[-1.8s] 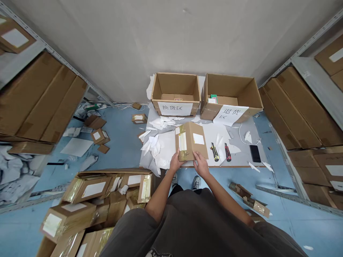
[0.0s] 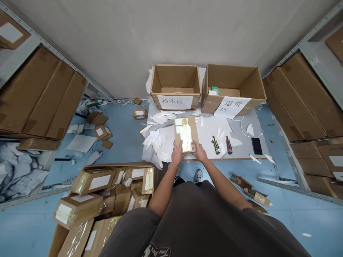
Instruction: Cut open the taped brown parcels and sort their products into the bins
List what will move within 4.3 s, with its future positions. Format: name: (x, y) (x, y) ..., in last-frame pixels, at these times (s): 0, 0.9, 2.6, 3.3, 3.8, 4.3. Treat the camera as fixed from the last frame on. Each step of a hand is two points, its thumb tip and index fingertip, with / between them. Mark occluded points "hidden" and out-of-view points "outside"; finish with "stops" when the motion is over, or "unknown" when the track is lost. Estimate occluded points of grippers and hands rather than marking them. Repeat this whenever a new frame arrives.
taped brown cardboard parcel with white labels: (186, 134) (182, 136) (181, 138) (183, 138) (181, 133) (181, 136)
yellow and black utility knife: (216, 145) (217, 143) (179, 137) (203, 152) (206, 145) (208, 139)
left hand: (186, 153)/(182, 141) (189, 153)/(179, 144) (177, 140)/(167, 130) (176, 140)/(164, 132) (192, 147)/(194, 135) (195, 149)/(193, 135)
right hand: (192, 152)/(193, 141) (216, 143)/(217, 143) (179, 142)/(177, 133) (206, 156)/(200, 147) unknown

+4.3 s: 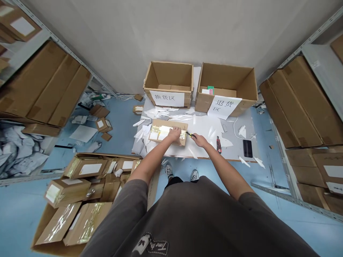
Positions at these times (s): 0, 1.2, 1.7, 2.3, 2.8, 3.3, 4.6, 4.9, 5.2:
yellow and black utility knife: (193, 136) (195, 143) (193, 149) (195, 138) (193, 137) (192, 137) (185, 136) (190, 127) (186, 126)
left hand: (181, 146)/(181, 132) (179, 147)/(181, 133) (178, 147)/(181, 134) (180, 135)/(183, 125) (180, 134)/(181, 127) (180, 134)/(181, 129) (166, 132)/(165, 123) (165, 138)/(162, 130) (166, 138)/(158, 135)
right hand: (192, 137)/(192, 137) (188, 138)/(192, 141) (186, 142)/(190, 146) (194, 138)/(194, 139) (193, 138)/(193, 137) (190, 138)/(190, 136) (181, 138)/(186, 137) (184, 129)/(190, 129) (180, 129)/(186, 128)

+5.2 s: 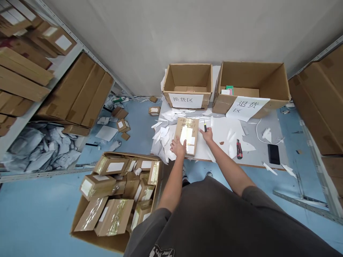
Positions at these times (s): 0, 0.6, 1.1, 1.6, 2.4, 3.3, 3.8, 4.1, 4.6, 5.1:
yellow and black utility knife: (205, 128) (200, 127) (205, 140) (203, 137) (207, 144) (206, 138) (207, 145) (208, 149) (213, 144) (210, 140)
left hand: (185, 140)/(176, 136) (185, 146)/(180, 139) (191, 149)/(195, 137) (193, 149)/(196, 135) (192, 149)/(195, 136) (191, 150)/(194, 136) (191, 149)/(193, 137) (191, 149)/(194, 136) (192, 137)/(196, 125) (196, 135)/(196, 127)
right hand: (199, 130)/(205, 130) (196, 132)/(202, 129) (205, 141)/(208, 145) (203, 139)/(206, 142) (200, 141)/(205, 144) (205, 139)/(205, 141) unknown

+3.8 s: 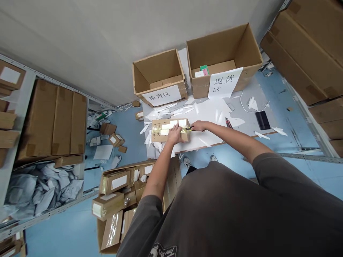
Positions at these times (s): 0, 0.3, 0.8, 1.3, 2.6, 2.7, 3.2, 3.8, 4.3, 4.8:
taped brown cardboard parcel with white labels: (170, 131) (170, 130) (170, 130) (171, 130) (171, 132) (171, 132) (171, 132) (174, 130) (179, 127) (171, 125)
yellow and black utility knife: (195, 135) (197, 139) (201, 132) (197, 129) (198, 125) (203, 123) (211, 130) stops
left hand: (183, 143)/(182, 130) (183, 143)/(182, 130) (180, 131)/(181, 118) (183, 128)/(181, 120) (183, 130)/(182, 123) (183, 130)/(182, 123) (183, 131)/(180, 124) (170, 145)/(161, 130) (187, 143)/(178, 139) unknown

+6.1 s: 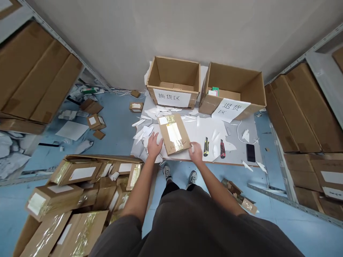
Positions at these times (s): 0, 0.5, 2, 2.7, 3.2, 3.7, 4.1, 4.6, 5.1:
taped brown cardboard parcel with white labels: (174, 133) (174, 134) (178, 134) (180, 134) (177, 140) (176, 142) stops
yellow and black utility knife: (206, 147) (205, 147) (192, 146) (205, 153) (200, 151) (198, 146) (199, 148) (198, 149) (203, 155)
left hand: (162, 139)/(158, 133) (162, 139)/(160, 120) (173, 142)/(163, 125) (175, 152)/(186, 140) (178, 157)/(185, 143) (181, 159)/(185, 144) (181, 159)/(185, 144) (181, 159)/(185, 145) (187, 150)/(187, 139)
right hand: (190, 148)/(188, 142) (205, 146)/(206, 144) (193, 152)/(190, 145) (205, 155)/(205, 148) (200, 150)/(199, 153) (200, 148)/(200, 147) (200, 149)/(200, 150) (200, 150)/(201, 151) (204, 154)/(202, 158)

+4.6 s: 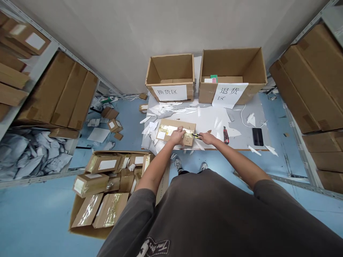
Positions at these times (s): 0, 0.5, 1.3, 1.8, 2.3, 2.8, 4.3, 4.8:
taped brown cardboard parcel with white labels: (176, 133) (175, 133) (176, 134) (176, 134) (176, 134) (176, 134) (173, 127) (171, 125)
yellow and black utility knife: (197, 136) (202, 141) (201, 137) (200, 135) (201, 135) (202, 134) (186, 130) (190, 120)
left hand: (182, 147)/(185, 134) (186, 138)/(187, 128) (188, 133)/(189, 127) (188, 134)/(190, 129) (188, 134)/(189, 129) (188, 134)/(189, 129) (170, 134)/(163, 131) (174, 139)/(175, 129)
right hand: (199, 137)/(201, 139) (203, 141)/(203, 145) (200, 138)/(202, 137) (199, 137)/(201, 134) (199, 137)/(201, 135) (199, 135)/(200, 133) (180, 131)/(185, 131) (187, 124)/(191, 122)

